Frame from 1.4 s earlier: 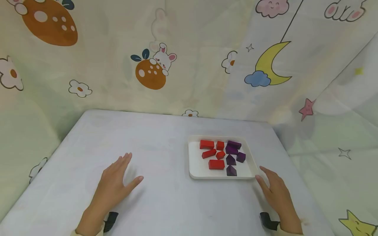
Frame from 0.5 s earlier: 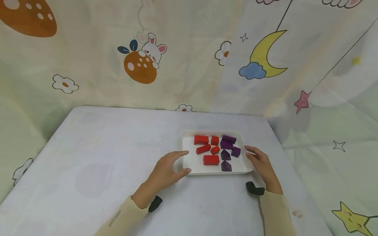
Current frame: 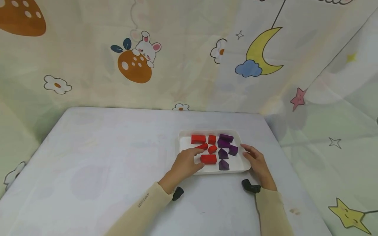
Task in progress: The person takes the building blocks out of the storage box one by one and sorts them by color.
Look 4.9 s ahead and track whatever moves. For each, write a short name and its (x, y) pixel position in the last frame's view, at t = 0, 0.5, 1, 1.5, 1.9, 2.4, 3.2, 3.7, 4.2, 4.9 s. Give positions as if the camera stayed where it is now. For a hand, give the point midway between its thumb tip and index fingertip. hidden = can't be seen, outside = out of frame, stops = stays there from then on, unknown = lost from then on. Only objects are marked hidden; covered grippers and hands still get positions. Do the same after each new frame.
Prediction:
red rectangular block: (209, 159) (208, 159) (189, 144) (160, 138) (158, 140) stops
thin red bar block: (202, 147) (202, 147) (202, 147) (202, 147) (202, 147) (202, 147) (202, 147) (201, 148) (201, 145) (152, 131)
left hand: (205, 158) (208, 161) (188, 145) (158, 138) (155, 141) (160, 135) (196, 146) (200, 151) (197, 145) (149, 131)

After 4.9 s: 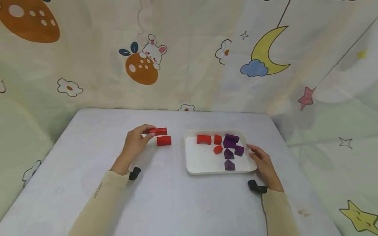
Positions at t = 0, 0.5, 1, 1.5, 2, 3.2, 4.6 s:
thin red bar block: (158, 132) (146, 140) (147, 143) stops
red arch block: (204, 139) (204, 139) (204, 139) (204, 139) (204, 139) (207, 138) (129, 140)
left hand: (155, 131) (141, 140) (142, 144) (171, 133) (206, 125) (208, 138) (127, 141)

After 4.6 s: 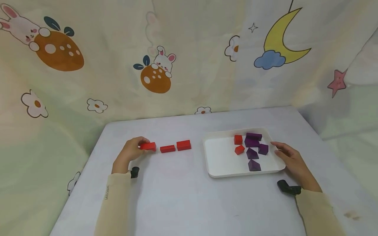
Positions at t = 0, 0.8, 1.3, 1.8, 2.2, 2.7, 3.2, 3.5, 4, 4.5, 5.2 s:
small red pentagonal block: (239, 150) (239, 150) (239, 150) (239, 150) (240, 149) (240, 150) (228, 145) (211, 143) (160, 137) (131, 148) (132, 153)
left hand: (148, 147) (149, 139) (197, 133) (240, 145) (243, 149) (243, 149) (233, 145) (213, 144) (161, 138) (133, 148) (133, 150)

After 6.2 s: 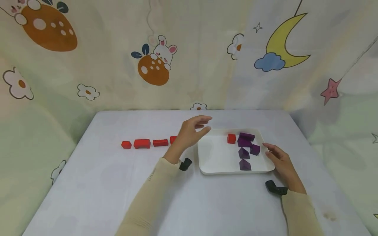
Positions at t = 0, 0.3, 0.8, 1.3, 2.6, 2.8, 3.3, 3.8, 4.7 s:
red cube block: (232, 138) (232, 138) (230, 138) (229, 139) (182, 134) (151, 133) (104, 142) (113, 147) hidden
left hand: (212, 124) (233, 126) (237, 139) (234, 140) (184, 135) (152, 133) (105, 143) (112, 148) (132, 130)

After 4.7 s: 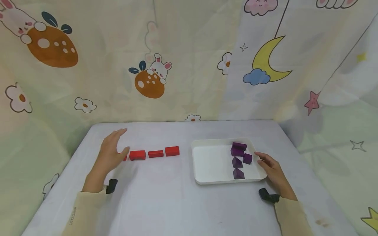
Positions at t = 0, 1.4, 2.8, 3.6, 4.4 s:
purple trapezoid block: (239, 174) (239, 173) (178, 160) (177, 165) (177, 164)
left hand: (129, 140) (242, 173) (179, 158) (177, 163) (228, 159)

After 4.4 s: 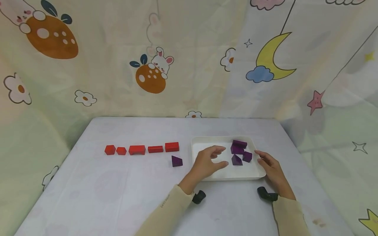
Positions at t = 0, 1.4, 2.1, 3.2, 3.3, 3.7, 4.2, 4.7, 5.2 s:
purple trapezoid block: (237, 161) (224, 161) (159, 154) hidden hidden (159, 162) stops
long purple wedge block: (237, 150) (237, 150) (237, 150) (237, 150) (237, 150) (237, 150) (237, 150) (237, 149) (232, 144)
left hand: (228, 157) (226, 162) (159, 155) (183, 151) (193, 148) (226, 133) (236, 141) (236, 149) (230, 143)

